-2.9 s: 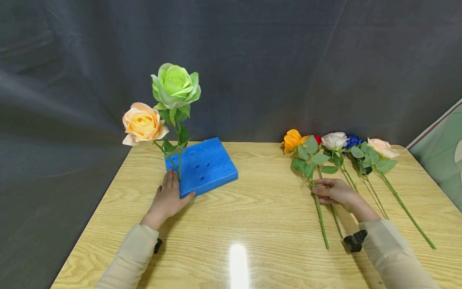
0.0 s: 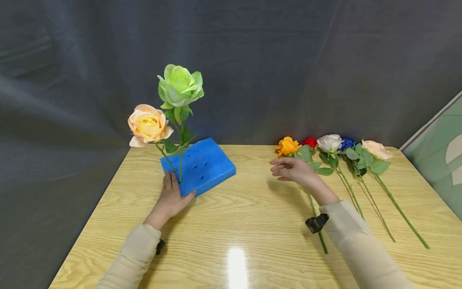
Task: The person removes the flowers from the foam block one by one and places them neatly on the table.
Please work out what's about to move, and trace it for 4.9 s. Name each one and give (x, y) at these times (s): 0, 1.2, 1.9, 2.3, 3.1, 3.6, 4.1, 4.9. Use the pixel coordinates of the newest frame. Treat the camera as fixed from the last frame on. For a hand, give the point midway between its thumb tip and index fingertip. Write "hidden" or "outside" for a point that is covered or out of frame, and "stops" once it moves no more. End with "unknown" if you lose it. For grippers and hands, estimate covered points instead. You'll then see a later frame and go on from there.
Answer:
blue foam block: (199, 168) (196, 168) (197, 167) (197, 167) (197, 168) (198, 169) (195, 171) (199, 178)
light green rose: (180, 122) (186, 120) (186, 120) (185, 121) (192, 133) (206, 136) (216, 134) (222, 130)
peach rose: (157, 144) (160, 144) (160, 144) (160, 144) (160, 144) (160, 144) (162, 149) (178, 153)
right hand: (278, 167) (224, 160) (208, 161) (197, 164) (190, 165) (192, 166) (199, 167) (209, 165)

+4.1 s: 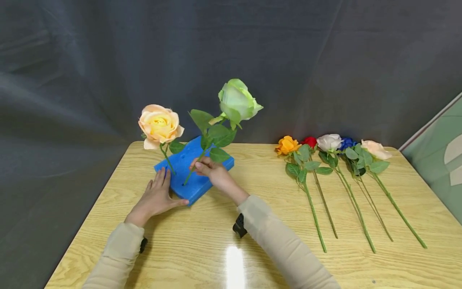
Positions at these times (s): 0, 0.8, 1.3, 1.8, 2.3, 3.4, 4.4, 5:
light green rose: (216, 132) (221, 128) (222, 125) (229, 126) (230, 127) (248, 117) (261, 142) (269, 156)
peach rose: (162, 147) (177, 151) (187, 152) (187, 148) stops
left hand: (183, 184) (189, 187) (195, 186) (193, 182) unknown
right hand: (198, 165) (209, 164) (213, 161) (216, 160) (218, 154) (240, 140) (269, 159) (277, 169)

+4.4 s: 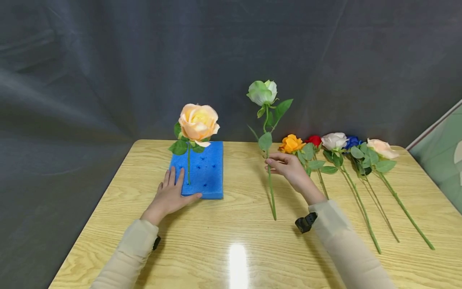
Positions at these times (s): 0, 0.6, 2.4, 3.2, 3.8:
light green rose: (265, 140) (272, 154) (274, 179) stops
right hand: (273, 158) (281, 167) (280, 182) (279, 185) (278, 169)

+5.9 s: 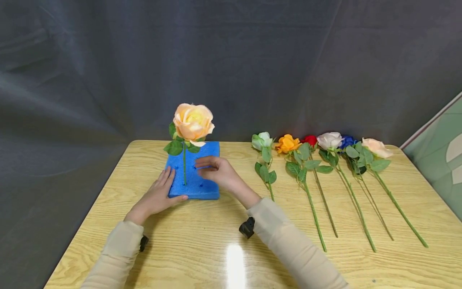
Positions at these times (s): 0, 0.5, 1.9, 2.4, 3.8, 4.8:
peach rose: (185, 145) (185, 145) (191, 154) (193, 154) (208, 141) (227, 133)
right hand: (202, 167) (194, 168) (190, 172) (191, 174) (198, 162) (216, 152)

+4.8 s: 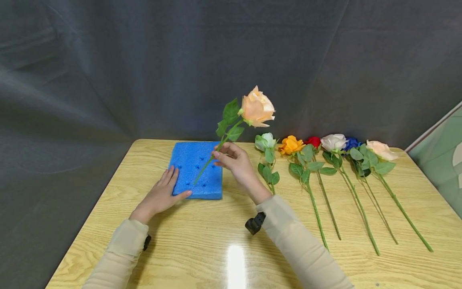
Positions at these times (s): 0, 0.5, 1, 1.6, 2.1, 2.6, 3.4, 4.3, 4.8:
peach rose: (230, 133) (237, 129) (245, 137) (251, 145) (251, 155) (249, 163) (248, 171) (247, 175) (245, 175)
right hand: (220, 153) (234, 148) (246, 150) (254, 157) (255, 167) (254, 173) (251, 179) (251, 182) (251, 182)

